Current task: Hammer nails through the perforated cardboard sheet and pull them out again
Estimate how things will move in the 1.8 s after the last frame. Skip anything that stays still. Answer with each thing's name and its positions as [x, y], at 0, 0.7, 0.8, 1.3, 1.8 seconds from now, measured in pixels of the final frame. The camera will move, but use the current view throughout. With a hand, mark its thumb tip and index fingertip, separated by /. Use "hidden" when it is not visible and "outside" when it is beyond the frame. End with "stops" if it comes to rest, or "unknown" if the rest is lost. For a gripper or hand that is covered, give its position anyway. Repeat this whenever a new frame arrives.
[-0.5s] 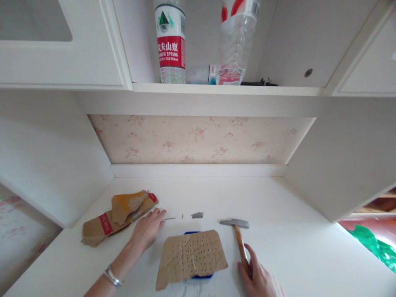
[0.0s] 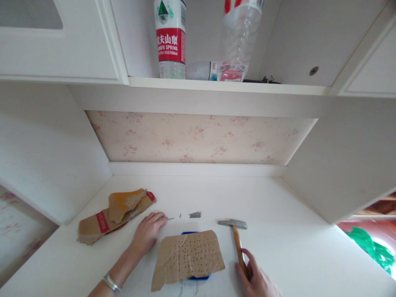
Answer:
thin metal nail: [170, 219] [165, 223] [164, 222] [153, 243] hidden
left hand: [164, 222]/[169, 221] [158, 224]/[162, 226] [158, 223]/[161, 224] [149, 238]/[149, 234] [182, 245]/[185, 242]

